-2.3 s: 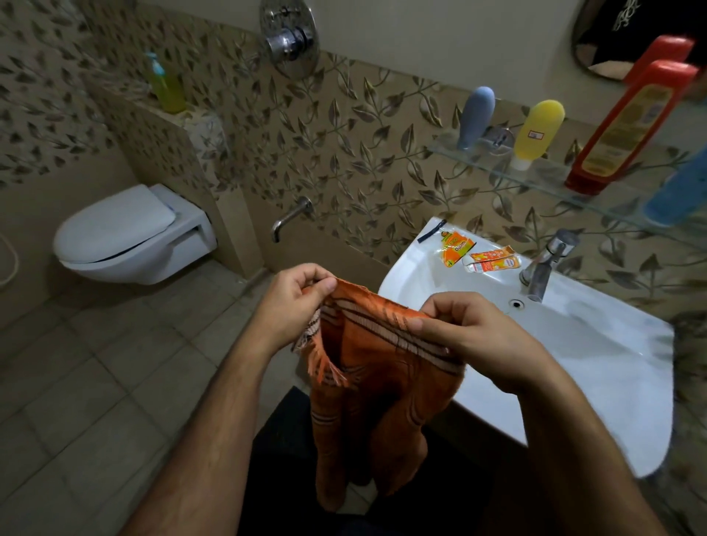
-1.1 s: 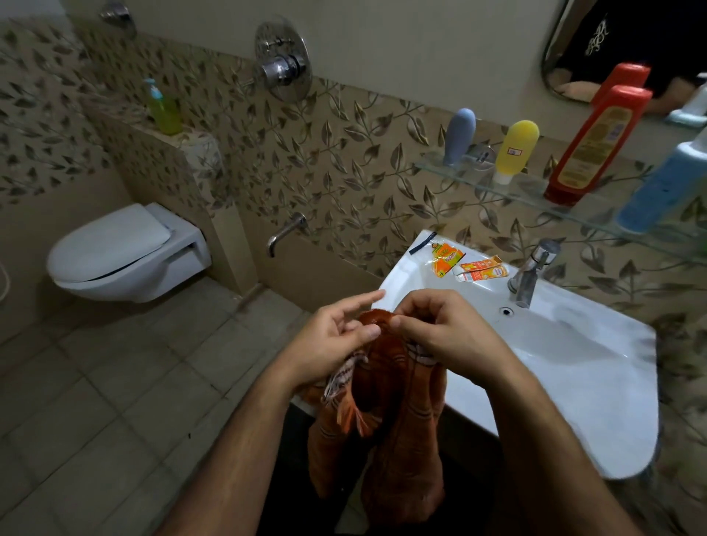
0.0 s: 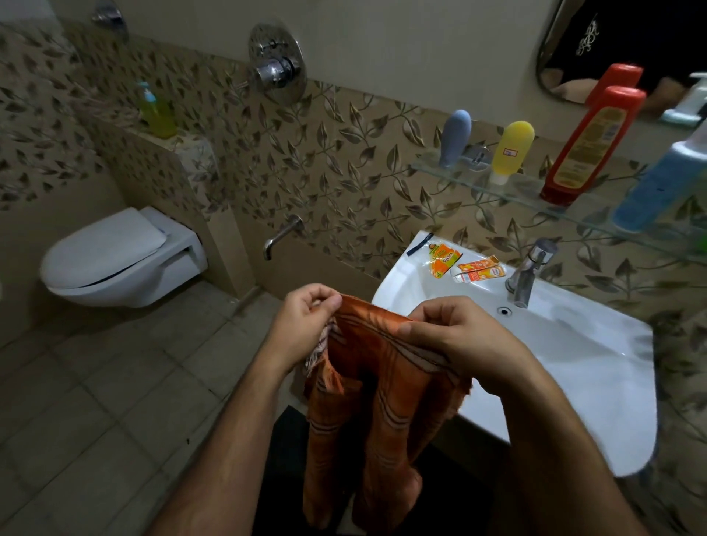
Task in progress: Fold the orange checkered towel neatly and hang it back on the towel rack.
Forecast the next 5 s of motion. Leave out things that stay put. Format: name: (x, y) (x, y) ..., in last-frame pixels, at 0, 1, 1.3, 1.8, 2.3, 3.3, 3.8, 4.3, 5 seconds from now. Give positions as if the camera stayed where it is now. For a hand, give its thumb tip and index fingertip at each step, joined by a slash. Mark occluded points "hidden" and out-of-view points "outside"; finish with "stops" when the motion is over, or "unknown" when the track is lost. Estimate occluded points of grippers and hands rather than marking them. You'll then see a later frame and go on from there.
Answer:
orange checkered towel: (376, 403) (378, 412) (384, 406) (386, 409) (347, 404) (363, 412) stops
left hand: (340, 298)/(347, 303) (386, 324)/(397, 301) (367, 306)/(371, 313) (359, 292)/(371, 277) (345, 291)/(352, 273) (372, 316)/(368, 269) (354, 301)/(362, 306) (359, 301)/(369, 303) (358, 304)/(371, 307)
right hand: (394, 327)/(403, 343) (398, 319)/(401, 330) (410, 327)/(421, 340) (405, 312)/(398, 301) (377, 337)/(366, 321) (362, 314)/(367, 323) (363, 316)/(369, 294) (368, 300)/(371, 310) (365, 299)/(362, 298)

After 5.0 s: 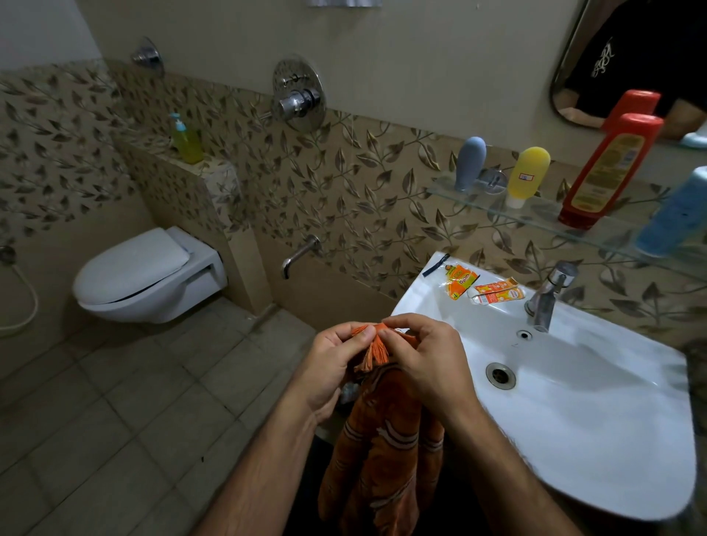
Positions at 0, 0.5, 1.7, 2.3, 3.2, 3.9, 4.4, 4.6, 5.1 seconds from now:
orange checkered towel: (383, 437) (385, 433) (341, 403) (314, 370) (271, 344) (257, 355) (250, 370) (245, 377) (216, 358)
left hand: (374, 329)/(387, 331) (372, 327)/(393, 329) (322, 281)/(342, 279) (282, 247)/(297, 240) (238, 216)/(239, 223) (197, 240)/(198, 247) (250, 298)/(238, 244) (256, 306)/(275, 282) (228, 257)/(240, 248)
right hand: (381, 323)/(378, 322) (387, 321)/(376, 323) (341, 330)/(344, 324) (304, 320)/(308, 308) (305, 301)/(301, 321) (295, 286)/(292, 308) (265, 279)/(270, 297) (255, 289)/(261, 304) (244, 334)/(259, 322)

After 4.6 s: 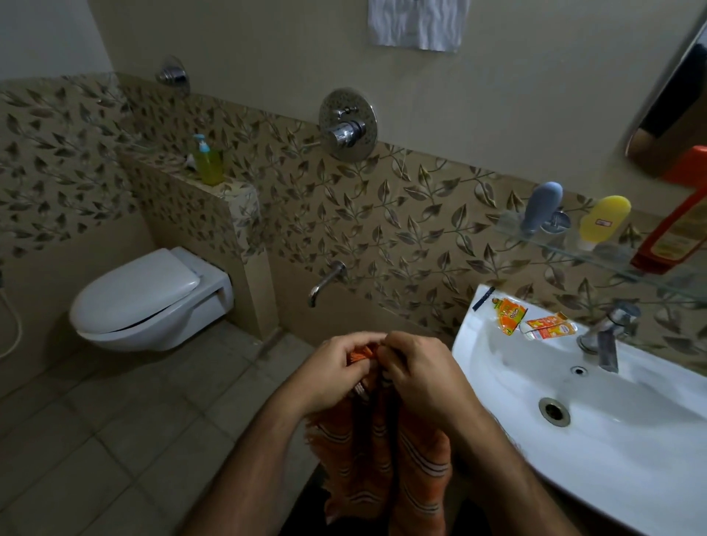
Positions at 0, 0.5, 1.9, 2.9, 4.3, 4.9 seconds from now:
orange checkered towel: (381, 448) (345, 426) (368, 438) (347, 414) (378, 453) (356, 439)
left hand: (371, 362)/(397, 337) (350, 312)/(364, 302) (356, 369)/(356, 321) (309, 293)/(317, 288) (368, 376)/(377, 330) (349, 336)/(352, 339)
right hand: (379, 346)/(385, 362) (366, 395)/(372, 379) (397, 341)/(404, 357) (377, 370)/(369, 374) (380, 363)/(385, 379) (405, 391)/(415, 390)

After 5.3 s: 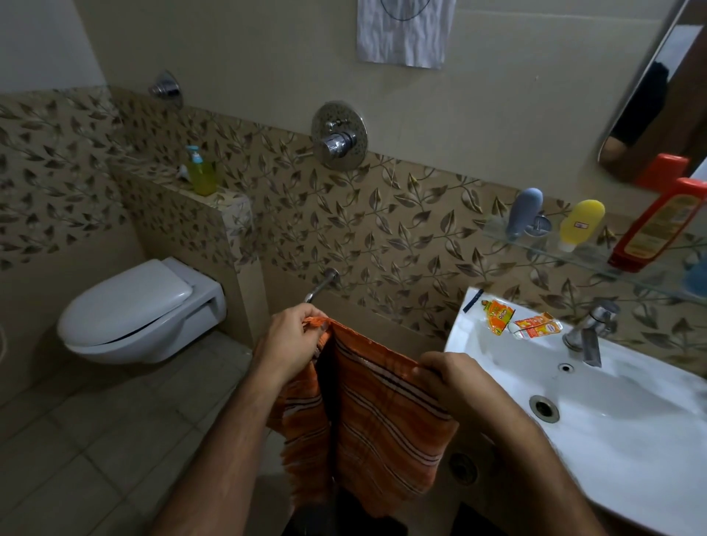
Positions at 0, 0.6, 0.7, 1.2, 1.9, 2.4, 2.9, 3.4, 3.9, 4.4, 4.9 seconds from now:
orange checkered towel: (359, 420) (392, 439) (397, 445) (374, 438) (353, 413) (365, 424) (346, 407) (339, 403) (343, 414) (371, 421) (379, 410)
left hand: (323, 320)/(326, 322) (349, 364)/(346, 329) (372, 370)/(372, 326) (384, 356)/(388, 358) (362, 327)/(370, 327) (363, 340)/(377, 340) (319, 320)/(320, 304) (305, 302)/(306, 304) (340, 305)/(338, 310) (356, 316)/(366, 324) (372, 319)/(372, 315)
right hand: (412, 365)/(410, 378) (402, 346)/(410, 365) (397, 352)/(406, 367) (420, 371)/(416, 358) (406, 348)/(416, 318) (383, 330)/(369, 337) (402, 318)/(401, 321) (394, 331)/(376, 317) (381, 334)/(382, 338) (356, 331)/(370, 333) (361, 323)/(376, 320)

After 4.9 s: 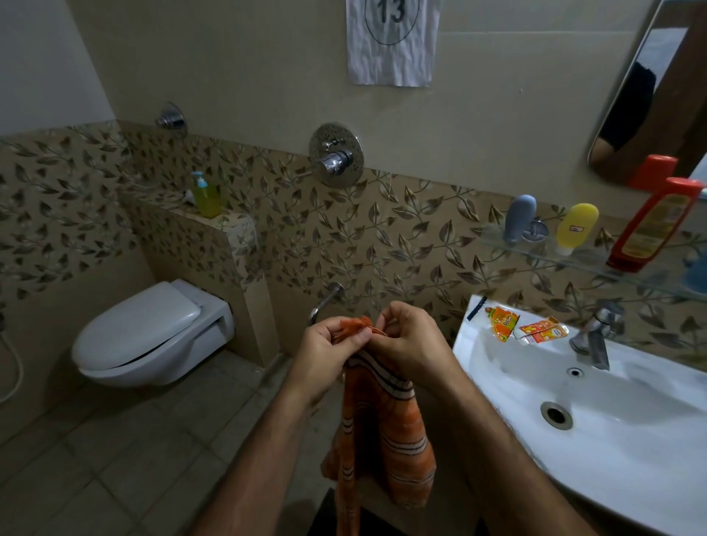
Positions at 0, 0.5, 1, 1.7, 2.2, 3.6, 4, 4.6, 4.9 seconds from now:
orange checkered towel: (381, 420) (351, 390) (342, 375) (371, 365) (350, 352) (376, 336) (354, 320) (374, 331) (384, 342)
left hand: (370, 331)/(371, 327) (320, 275)/(320, 276) (303, 262)/(301, 264) (246, 258)/(249, 259) (235, 224)/(241, 228) (303, 267)/(304, 266) (305, 220)/(306, 222) (266, 195)/(281, 209) (231, 266)/(300, 291)
right hand: (360, 335)/(375, 331) (395, 371)/(407, 386) (429, 382)/(442, 385) (467, 273)/(444, 281) (445, 264)/(448, 271) (464, 173)/(464, 183) (447, 266)/(436, 259) (470, 210)/(441, 217) (429, 207)/(421, 220)

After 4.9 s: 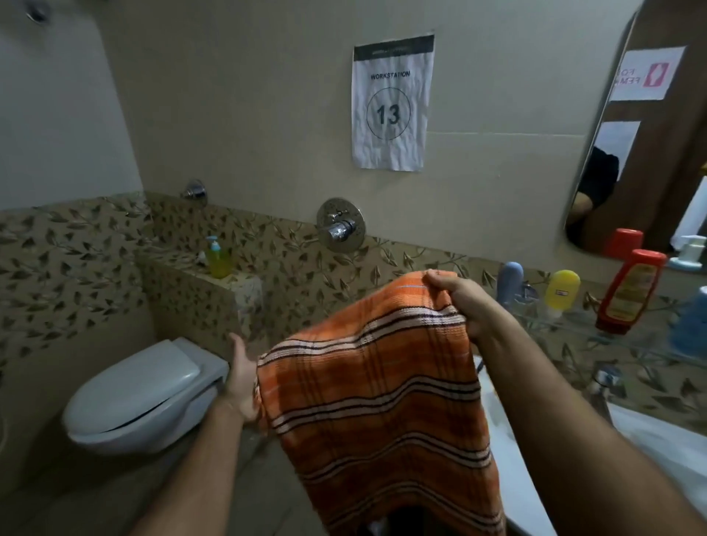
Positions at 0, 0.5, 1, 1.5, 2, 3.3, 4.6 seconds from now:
orange checkered towel: (387, 403) (368, 384) (365, 376) (367, 360) (360, 372) (369, 339) (385, 368)
left hand: (246, 328)/(307, 352) (299, 309)/(311, 319) (280, 296)/(285, 309) (287, 304)/(293, 303) (292, 300)/(289, 299) (275, 275)/(272, 270) (276, 310)/(324, 339)
right hand: (424, 276)/(417, 287) (448, 302)/(428, 304) (445, 286)/(430, 292) (459, 277)/(439, 282) (447, 295)/(443, 303) (460, 261)/(466, 259) (442, 288)/(433, 294)

